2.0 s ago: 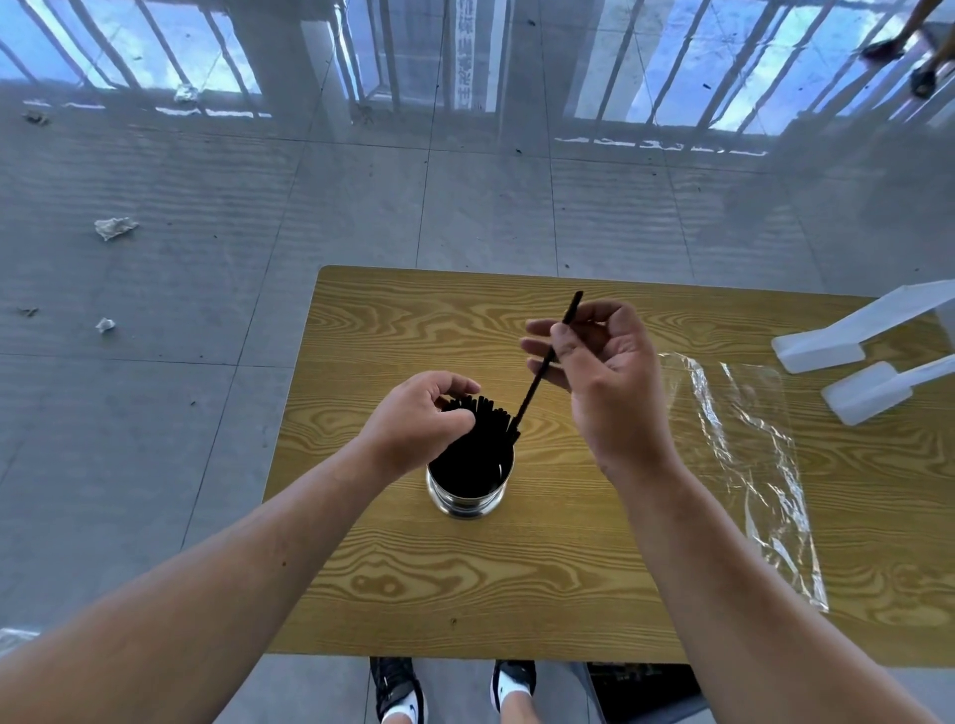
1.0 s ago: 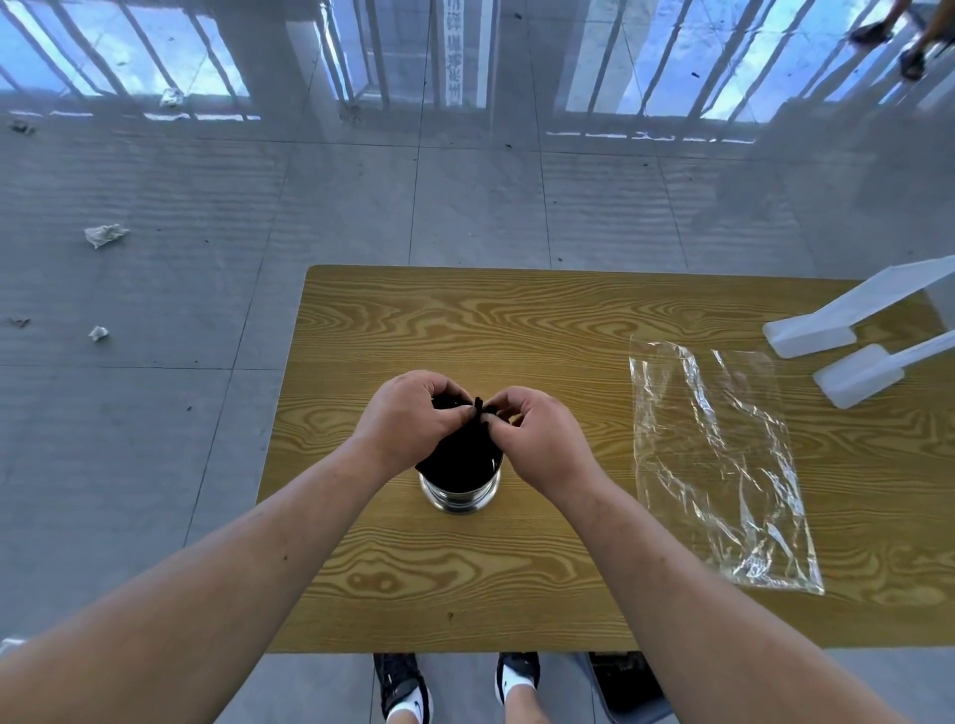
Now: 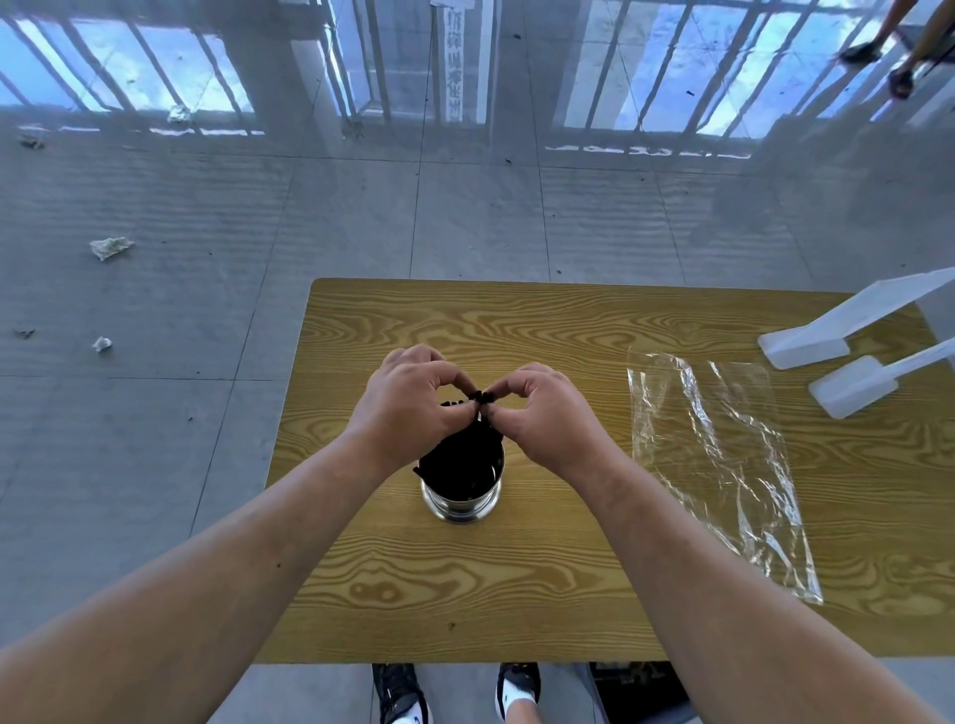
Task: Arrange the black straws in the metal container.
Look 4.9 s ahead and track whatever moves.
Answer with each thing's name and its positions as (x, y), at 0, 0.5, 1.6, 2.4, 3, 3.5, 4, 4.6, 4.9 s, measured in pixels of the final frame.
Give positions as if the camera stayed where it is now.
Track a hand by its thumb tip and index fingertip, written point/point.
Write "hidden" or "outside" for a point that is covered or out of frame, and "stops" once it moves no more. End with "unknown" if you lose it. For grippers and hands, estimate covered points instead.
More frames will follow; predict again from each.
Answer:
pair of black straws: (482, 412) (485, 400) (518, 358) (528, 340) hidden hidden hidden hidden hidden
black straw: hidden hidden hidden hidden hidden hidden (466, 416) (488, 408) (485, 411)
left hand: (481, 401)/(475, 393) (486, 382)/(484, 377) (490, 415)/(493, 403) (506, 427)/(508, 429) (466, 432)/(463, 390) (456, 419)/(454, 418) (465, 415)/(457, 413) (465, 399)/(458, 400) (463, 400)/(461, 400)
right hand: (476, 404)/(480, 399) (488, 384)/(487, 383) (504, 427)/(491, 421) (503, 410)/(526, 409) (495, 432)/(501, 402) (465, 413)/(459, 409) (476, 414)/(471, 418) (500, 371)/(502, 378) (517, 360)/(513, 366)

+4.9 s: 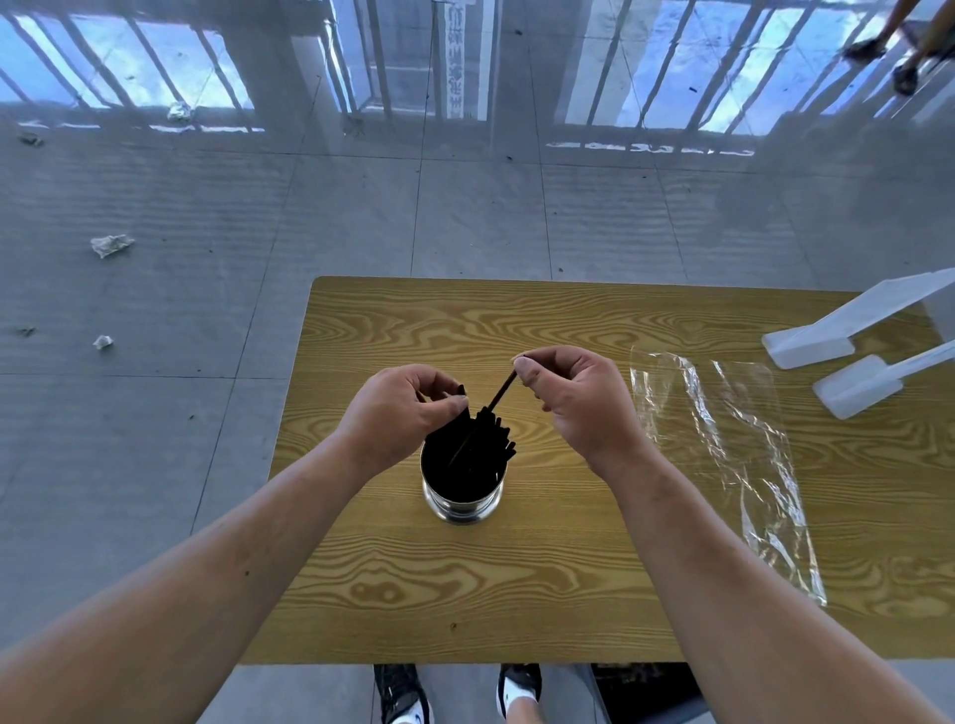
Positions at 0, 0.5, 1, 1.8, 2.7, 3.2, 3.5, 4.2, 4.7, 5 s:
black straw: (486, 412) (521, 373) (501, 387) (517, 377) (520, 386) (475, 388) (468, 391) (467, 382) (517, 426) hidden
left hand: (465, 401)/(462, 400) (442, 380)/(472, 364) (470, 368)/(484, 365) (419, 387)/(415, 408) (466, 401)/(470, 385) (451, 375)/(462, 368) (449, 374)/(457, 374) (423, 370)/(420, 365) (426, 408)/(418, 410) (450, 432)/(438, 428)
right hand: (519, 360)/(516, 367) (590, 363)/(586, 372) (561, 413)/(561, 424) (577, 352)/(576, 358) (594, 379)/(590, 386) (537, 435)/(541, 444) (521, 440)/(525, 449) (543, 403)/(532, 389) (540, 397)/(536, 409) (477, 450)/(473, 429)

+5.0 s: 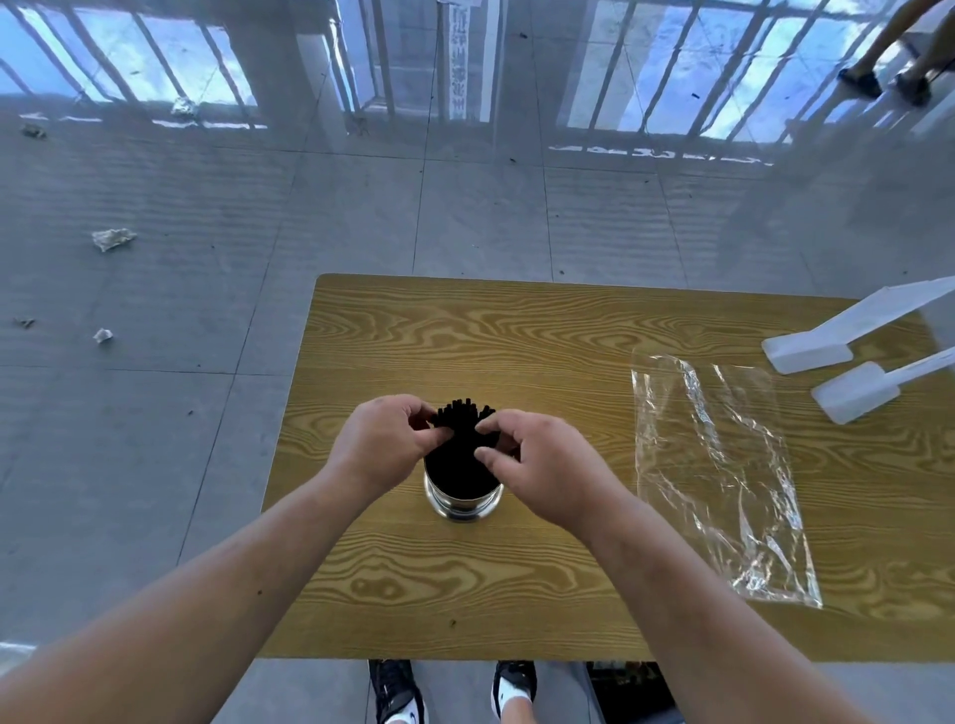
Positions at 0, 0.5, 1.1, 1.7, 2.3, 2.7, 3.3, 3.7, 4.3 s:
pair of black straws: hidden hidden hidden (457, 378) (455, 360) (466, 378) (471, 406) (484, 381) hidden
left hand: (453, 429)/(441, 425) (455, 419)/(455, 417) (461, 406)/(456, 405) (466, 344)/(460, 338) (454, 303)/(450, 310) (432, 333)/(412, 317) (417, 405)/(438, 401) (420, 397)/(436, 388) (456, 405)/(457, 389)
right hand: (481, 447)/(476, 426) (461, 419)/(457, 408) (462, 415)/(454, 403) (471, 401)/(468, 385) (462, 398)/(460, 418) (476, 382)/(462, 373) (469, 415)/(458, 417) (488, 373)/(472, 379) (481, 410)/(482, 410)

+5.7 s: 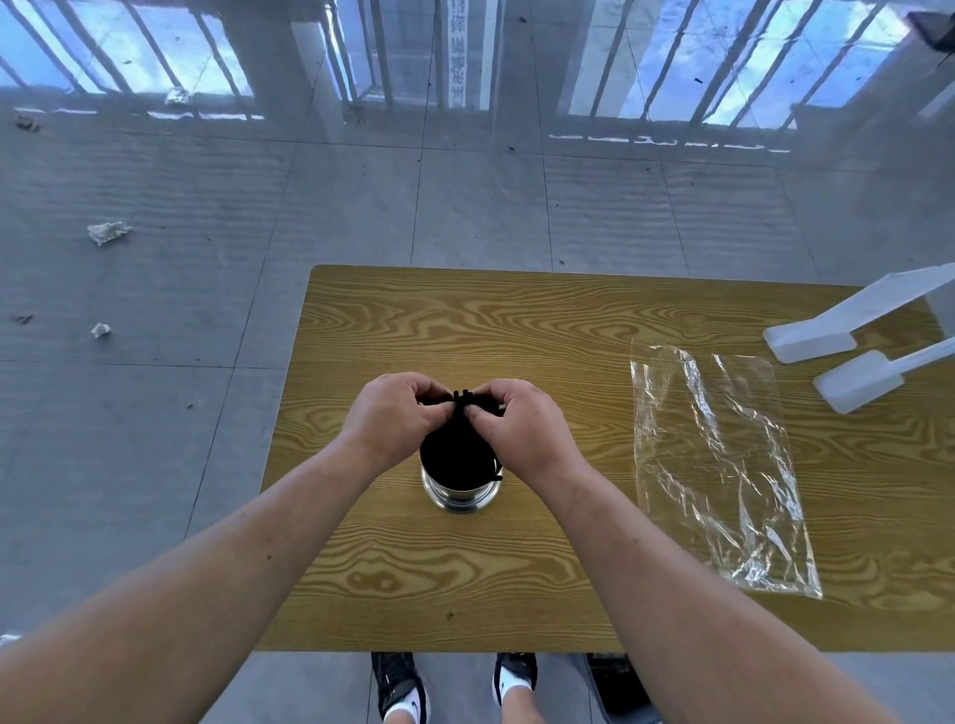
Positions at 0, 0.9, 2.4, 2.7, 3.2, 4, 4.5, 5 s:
small bunch of black straws: hidden hidden (484, 371) (513, 339) (495, 353) (537, 315) (493, 410) hidden
left hand: (457, 405)/(451, 407) (462, 397)/(459, 394) (461, 362)/(463, 360) (482, 362)/(470, 357) (488, 370)/(490, 392) (462, 310)/(483, 343) (503, 412)/(489, 387) (480, 400)/(453, 368)
right hand: (468, 407)/(462, 402) (472, 395)/(464, 393) (490, 350)/(487, 345) (535, 297)/(532, 296) (518, 310)/(512, 313) (511, 330)/(507, 349) (476, 425)/(475, 435) (500, 404)/(510, 375)

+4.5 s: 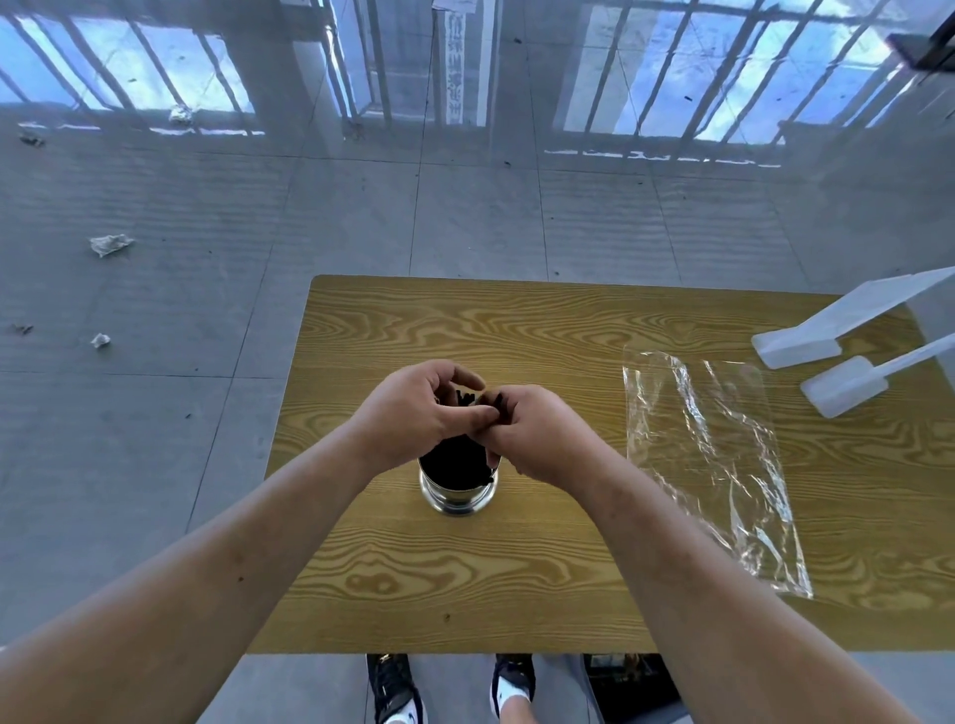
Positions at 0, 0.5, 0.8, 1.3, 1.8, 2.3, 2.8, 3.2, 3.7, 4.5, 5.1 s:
bundle of black straws: (457, 457) (457, 457) (457, 457) (462, 422) (463, 433) (461, 432) (460, 431) (459, 442) stops
black straw: hidden hidden hidden hidden hidden hidden hidden hidden (483, 379) (471, 399) (453, 391)
black straw: hidden hidden hidden hidden hidden hidden hidden hidden (489, 376) (480, 396) (571, 310)
left hand: (499, 411)/(486, 388) (476, 399)/(450, 370) (457, 474)/(423, 397) (465, 437)/(456, 396) (466, 411)/(459, 399) (466, 404)/(460, 404) (461, 403)/(454, 400) (479, 401)/(464, 380) (495, 360)/(498, 357) (491, 359)/(496, 367) (464, 352)/(467, 360)
right hand: (473, 425)/(472, 434) (496, 404)/(505, 377) (484, 501)/(528, 416) (488, 425)/(492, 417) (489, 408)/(480, 407) (481, 405)/(477, 406) (479, 402)/(474, 402) (475, 393)/(477, 395) (487, 338)/(485, 335) (495, 340)/(493, 347) (600, 309)/(570, 313)

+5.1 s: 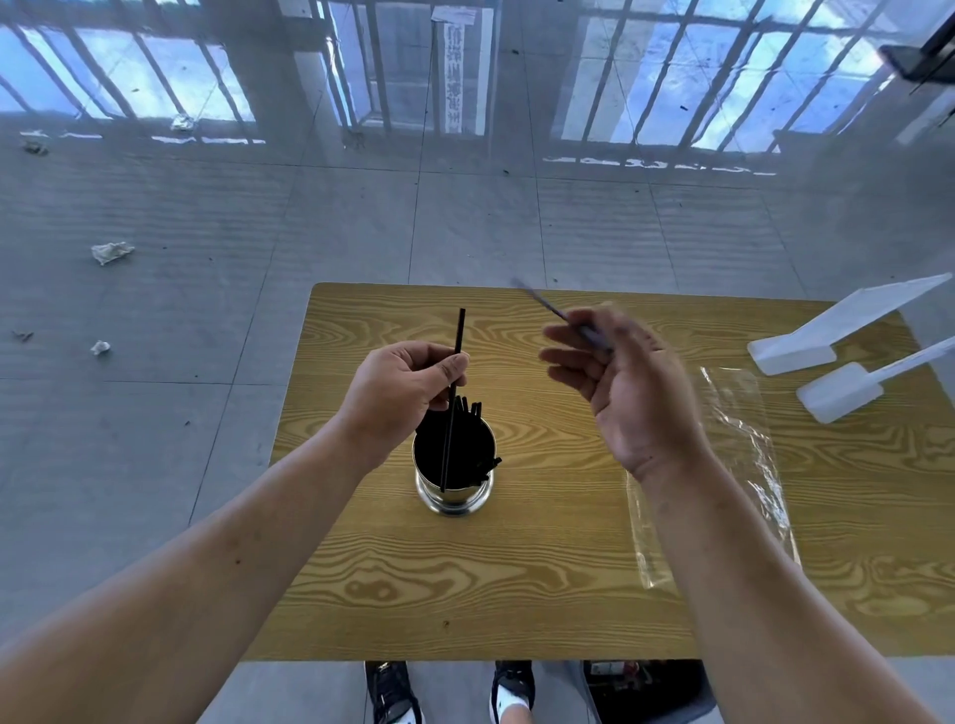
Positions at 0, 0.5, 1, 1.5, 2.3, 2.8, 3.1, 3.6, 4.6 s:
bundle of black straws: (455, 446) (455, 446) (455, 446) (455, 446) (452, 435) (448, 430) (453, 429) (452, 423) (452, 433)
black straw: (452, 399) (489, 366) (484, 362) (473, 412) hidden hidden hidden hidden hidden
black straw: (567, 319) (518, 340) (507, 338) (480, 383) hidden hidden hidden hidden hidden
left hand: (463, 360)/(465, 368) (462, 356)/(490, 369) (475, 398)/(473, 392) (471, 438)/(462, 419) (439, 438)/(429, 428) (448, 422)/(451, 411) (444, 453)/(447, 382) (474, 448)/(441, 380) (453, 423)/(439, 377)
right hand: (596, 318)/(566, 322) (507, 382)/(508, 372) (482, 388)/(484, 369) (467, 420)/(461, 413) (476, 438)/(485, 420) (467, 419)/(461, 406) (475, 427)/(460, 404) (489, 445)/(465, 418) (466, 431)/(467, 417)

